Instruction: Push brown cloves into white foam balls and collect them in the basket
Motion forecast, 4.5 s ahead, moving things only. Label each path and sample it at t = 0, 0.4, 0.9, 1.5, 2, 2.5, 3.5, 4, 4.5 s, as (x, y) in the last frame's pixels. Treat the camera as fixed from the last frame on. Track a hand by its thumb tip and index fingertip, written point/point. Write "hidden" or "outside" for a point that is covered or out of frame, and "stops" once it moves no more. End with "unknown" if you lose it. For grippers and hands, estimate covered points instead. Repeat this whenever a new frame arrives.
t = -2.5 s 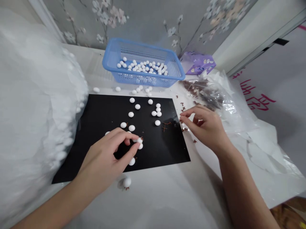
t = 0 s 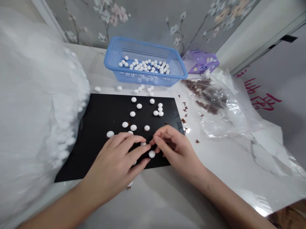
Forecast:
white foam ball: (152, 154) (150, 151) (149, 151) (147, 146) (147, 145) (147, 145) (144, 144) (142, 143) (143, 151)
left hand: (144, 156)/(151, 147) (146, 156)/(151, 147) (149, 153)/(149, 152) (146, 150)/(149, 144) (145, 149)/(145, 148) (146, 147)/(145, 146) (143, 147)/(141, 146) (143, 149)/(142, 137) (148, 154)/(141, 154)
right hand: (156, 138)/(156, 141) (163, 136)/(162, 136) (156, 147)/(152, 148) (155, 147)/(151, 142) (151, 150)/(152, 143) (149, 149)/(150, 145) (148, 147)/(146, 142) (167, 133)/(164, 128) (228, 135)/(226, 135)

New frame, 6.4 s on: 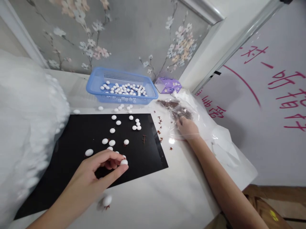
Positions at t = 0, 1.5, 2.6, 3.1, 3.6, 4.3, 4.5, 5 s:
white foam ball: (124, 163) (121, 166) (122, 165) (116, 155) stops
handful of brown cloves: hidden hidden (143, 149) (139, 154) (138, 154) (140, 152) stops
clear plastic bag of cloves: hidden (183, 110) (182, 117) stops
left hand: (127, 166)/(123, 163) (125, 167)/(124, 165) (120, 169)/(124, 161) (115, 161)/(119, 148) (116, 162)/(117, 150) (115, 161)/(117, 151) (114, 161)/(117, 152) (112, 161)/(115, 153)

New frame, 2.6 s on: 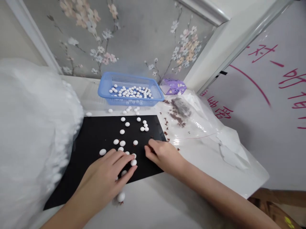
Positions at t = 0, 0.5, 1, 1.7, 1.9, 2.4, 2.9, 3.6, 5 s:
white foam ball: (134, 163) (129, 153) (129, 153) (129, 153) (129, 153) (129, 153) (129, 153) hidden hidden
white foam ball: (142, 129) (142, 129) (142, 129) (142, 129) (142, 129) (142, 129) (132, 127) (132, 136) (148, 146)
left hand: (131, 167)/(135, 160) (127, 159)/(130, 147) (128, 160)/(128, 149) (127, 160)/(128, 150) (126, 159)/(128, 151) (124, 159)/(127, 152) (125, 136)/(131, 129) (138, 140)/(133, 131) (154, 147)/(147, 138)
right hand: (148, 147)/(153, 153) (147, 154)/(143, 146) (151, 148)/(145, 148) (152, 133)/(147, 133) (150, 132)/(145, 133) (143, 133)/(139, 134) (153, 122)/(147, 120) (155, 137)/(150, 138) (168, 142)/(163, 143)

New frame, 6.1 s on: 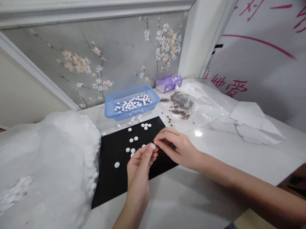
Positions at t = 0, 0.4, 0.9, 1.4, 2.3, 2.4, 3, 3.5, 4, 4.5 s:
white foam ball: (153, 146) (153, 147) (151, 146) (150, 147) (123, 151) (123, 151) hidden hidden hidden (117, 164)
white foam ball: (131, 140) (131, 140) (131, 140) (131, 140) (131, 140) (131, 140) (131, 140) (132, 144) (142, 140) (142, 139)
left hand: (152, 146)/(153, 146) (151, 148)/(153, 148) (150, 147)/(151, 148) (150, 148)/(153, 148) (122, 150)/(122, 152) (123, 151)/(123, 151) (132, 147)/(133, 139) (132, 146)/(132, 146) (140, 143)/(138, 137) (143, 142)/(142, 139)
right hand: (159, 143)/(156, 145) (158, 147)/(154, 146) (157, 150)/(151, 147) (156, 150)/(151, 149) (158, 164)/(157, 168) (158, 164)/(159, 169) (156, 159)/(153, 161) (156, 154)/(156, 154) (157, 152)/(157, 151) (158, 147)/(158, 146)

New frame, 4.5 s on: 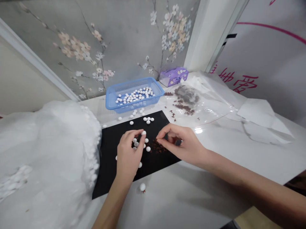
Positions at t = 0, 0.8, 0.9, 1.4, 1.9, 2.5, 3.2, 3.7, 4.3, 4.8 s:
white foam ball: (144, 133) (158, 141) (158, 141) (156, 140) (156, 141) (155, 142) (125, 139) hidden hidden hidden
white foam ball: (138, 132) (138, 132) (138, 132) (138, 132) (138, 132) (138, 132) (138, 132) (138, 132) (141, 135) (148, 138)
left hand: (145, 136)/(144, 132) (157, 141)/(156, 138) (156, 142)/(157, 139) (154, 140)/(157, 140) (154, 141)/(156, 142) (154, 141)/(157, 142) (129, 140)/(128, 139) (143, 143)/(143, 131) (144, 142)/(144, 141) (151, 140)/(146, 136)
right hand: (161, 141)/(161, 140) (164, 138)/(165, 136) (164, 139)/(164, 137) (161, 144)/(164, 139) (160, 145)/(171, 144) (160, 145)/(173, 146) (161, 146)/(155, 145) (161, 148)/(159, 151) (162, 149)/(160, 152) (160, 143)/(158, 146)

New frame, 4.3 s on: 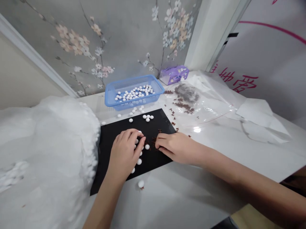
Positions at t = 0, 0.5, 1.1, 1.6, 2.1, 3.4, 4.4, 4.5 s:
white foam ball: (140, 132) (147, 135) (153, 135) (153, 137) (153, 140) hidden hidden hidden
white foam ball: (131, 120) (131, 120) (131, 120) (131, 120) (131, 120) (131, 120) (157, 140) (159, 140)
left hand: (143, 139)/(143, 138) (150, 137)/(145, 133) (154, 139)/(153, 134) (153, 142)/(152, 138) (153, 145)/(154, 141) (135, 130)/(136, 123) (154, 140)/(155, 136) (156, 140)/(157, 137)
right hand: (161, 147)/(159, 150) (159, 141)/(158, 143) (159, 134)/(161, 140) (157, 136)/(159, 140) (156, 138)/(160, 138) (160, 148)/(160, 153) (164, 133)/(160, 136) (164, 133)/(160, 137)

